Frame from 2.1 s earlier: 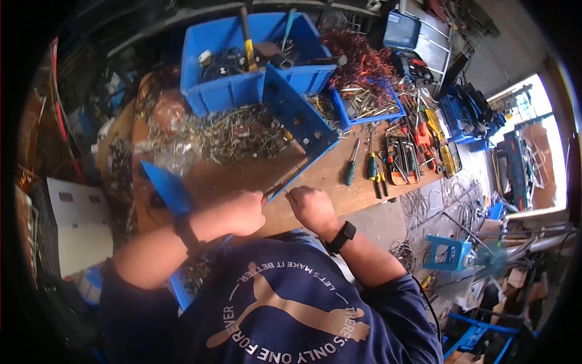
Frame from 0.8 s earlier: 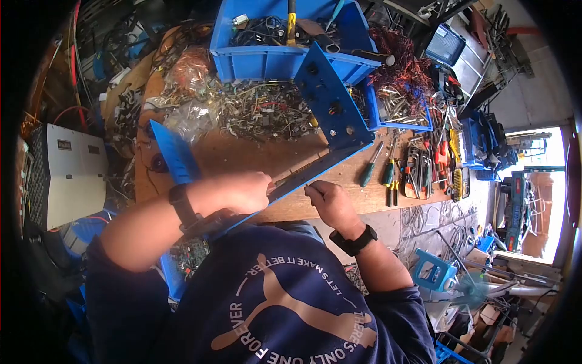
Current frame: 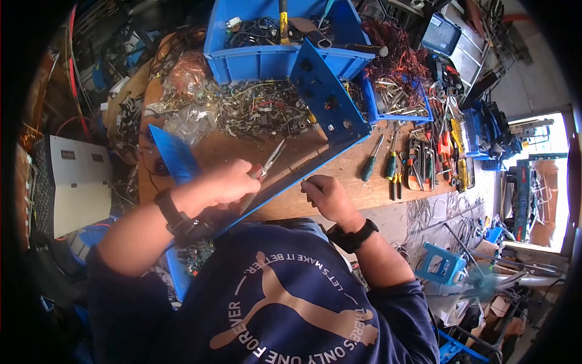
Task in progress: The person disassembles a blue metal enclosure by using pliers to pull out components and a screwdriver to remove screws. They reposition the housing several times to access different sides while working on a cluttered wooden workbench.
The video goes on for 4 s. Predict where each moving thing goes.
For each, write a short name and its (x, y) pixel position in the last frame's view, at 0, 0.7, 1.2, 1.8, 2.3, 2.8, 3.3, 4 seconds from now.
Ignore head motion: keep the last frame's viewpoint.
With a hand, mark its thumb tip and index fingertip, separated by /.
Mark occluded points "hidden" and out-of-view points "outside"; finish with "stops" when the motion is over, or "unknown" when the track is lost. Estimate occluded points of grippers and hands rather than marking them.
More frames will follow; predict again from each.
red and black needle-nose pliers: (267, 166) (276, 181) stops
left hand: (255, 185)/(249, 186) (263, 194)/(255, 192) (264, 195)/(257, 191) (266, 194)/(256, 192) (266, 195)/(259, 194) stops

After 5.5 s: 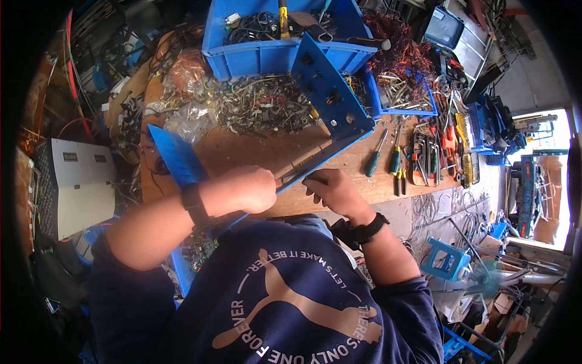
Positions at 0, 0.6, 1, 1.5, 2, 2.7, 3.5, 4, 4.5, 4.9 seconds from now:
red and black needle-nose pliers: (284, 177) (284, 178) (282, 177) (242, 99) (229, 83) (141, 134) (391, 140) (426, 154) (407, 157) (395, 155)
left hand: (266, 195)/(256, 198) (268, 193)/(256, 196) (267, 191)/(257, 192) (223, 116)/(222, 117) (218, 98)/(214, 100) (150, 160)/(160, 143) (401, 167)/(397, 157) (432, 172)/(426, 168) (296, 177)/(290, 164) (252, 205)/(246, 199)
right hand: (309, 184)/(308, 188) (308, 178)/(307, 182) (307, 182)/(311, 185) (339, 195)/(340, 195) (361, 201)/(359, 203) (363, 130)/(360, 132) (405, 176)/(393, 166) (423, 176)/(415, 177) (408, 173)/(404, 173) (397, 168)/(393, 172)

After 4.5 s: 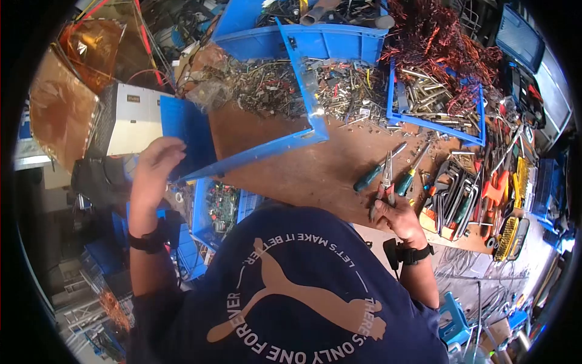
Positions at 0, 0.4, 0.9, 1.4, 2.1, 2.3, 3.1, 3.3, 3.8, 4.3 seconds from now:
red and black needle-nose pliers: (387, 182) (378, 174) (369, 178) (376, 185) (376, 194) (382, 200) (378, 202) (378, 202) (379, 201) (377, 224)
left hand: (178, 155)/(182, 144) (174, 167)/(175, 162) (163, 169)/(163, 169) (157, 169)/(160, 171) (147, 168)/(155, 170) (154, 169)/(161, 171) (160, 153)/(169, 159) (156, 154)/(162, 157) (136, 147)/(139, 144) (145, 132)/(147, 130)
right hand: (376, 203)/(375, 202) (370, 191)/(368, 195) (365, 195)/(362, 201) (370, 198)/(367, 202) (365, 204)/(365, 202) (373, 210)/(380, 209) (370, 218)/(375, 219) (370, 217)/(382, 217) (375, 209)/(383, 213) (376, 229)/(375, 227)

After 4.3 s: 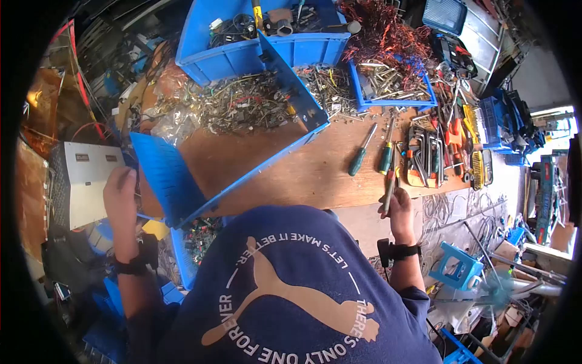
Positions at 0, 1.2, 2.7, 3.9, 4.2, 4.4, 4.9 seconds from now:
blue U-shaped metal housing: (247, 175) (247, 175) (254, 166) (272, 168) (270, 162) (269, 155) (269, 155)
red and black needle-nose pliers: (390, 189) (362, 181) (362, 181) (362, 181) (362, 181) (362, 181) (367, 180)
left hand: (130, 172)/(130, 171) (139, 190)/(149, 197) (149, 180)/(144, 167) (198, 232)/(187, 219) (198, 236)/(178, 225) (190, 250)/(176, 240) (258, 261)/(257, 258)
right hand: (391, 194)/(388, 193) (372, 147)/(377, 147) (333, 111)/(344, 118) (351, 171)/(353, 167) (348, 178)/(354, 171) (371, 187)/(379, 182) (370, 181)/(374, 185)

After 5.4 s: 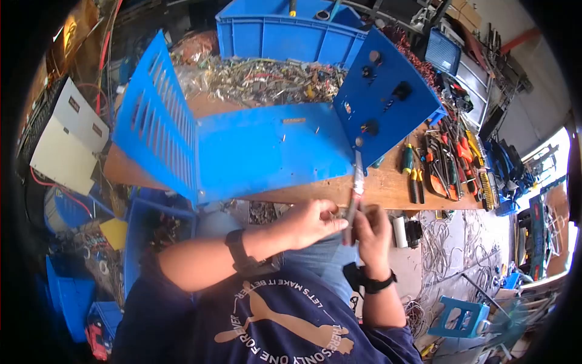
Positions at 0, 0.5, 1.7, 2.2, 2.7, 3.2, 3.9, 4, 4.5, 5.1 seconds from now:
red and black needle-nose pliers: (356, 193) (300, 171) (290, 162) (289, 160) (288, 161) (290, 160) (298, 156) stops
left hand: (344, 223)/(335, 221) (298, 188)/(299, 199) (282, 192)/(292, 194) (282, 200)/(296, 204) (275, 205)/(289, 205) (134, 182)/(113, 169) (251, 188)/(234, 187) (279, 147)/(265, 147) (288, 131)/(278, 126) (289, 130)/(282, 132)
right hand: (358, 213)/(361, 214) (324, 184)/(325, 179) (281, 184)/(305, 169) (278, 184)/(305, 172) (282, 184)/(305, 173) (284, 184)/(304, 172) (301, 182)/(316, 165) (300, 181)/(316, 166) (304, 172)/(313, 168) (306, 172)/(316, 161)

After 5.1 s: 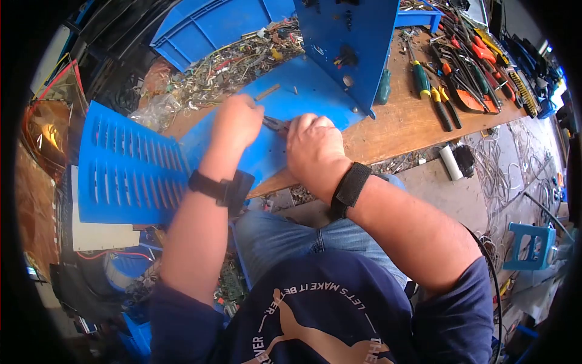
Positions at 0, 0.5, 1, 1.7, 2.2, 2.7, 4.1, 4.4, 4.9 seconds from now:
red and black needle-nose pliers: (282, 127) (278, 131) (279, 135) (274, 137) (274, 137) (279, 135) (394, 194) (429, 127) (403, 99)
left hand: (258, 108)/(254, 113) (284, 146)/(293, 144) (288, 155)/(291, 152) (277, 154)/(283, 152) (253, 99)/(243, 108) (261, 112)/(254, 113) (271, 188)/(265, 190) (282, 238)/(279, 232) (268, 249)/(266, 244)
right hand: (298, 144)/(305, 126) (288, 162)/(309, 129) (286, 164)/(305, 137) (283, 157)/(298, 145) (282, 157)/(294, 143) (294, 160)/(299, 148) (410, 222)/(392, 186) (434, 154)/(440, 132) (405, 116)/(415, 104)

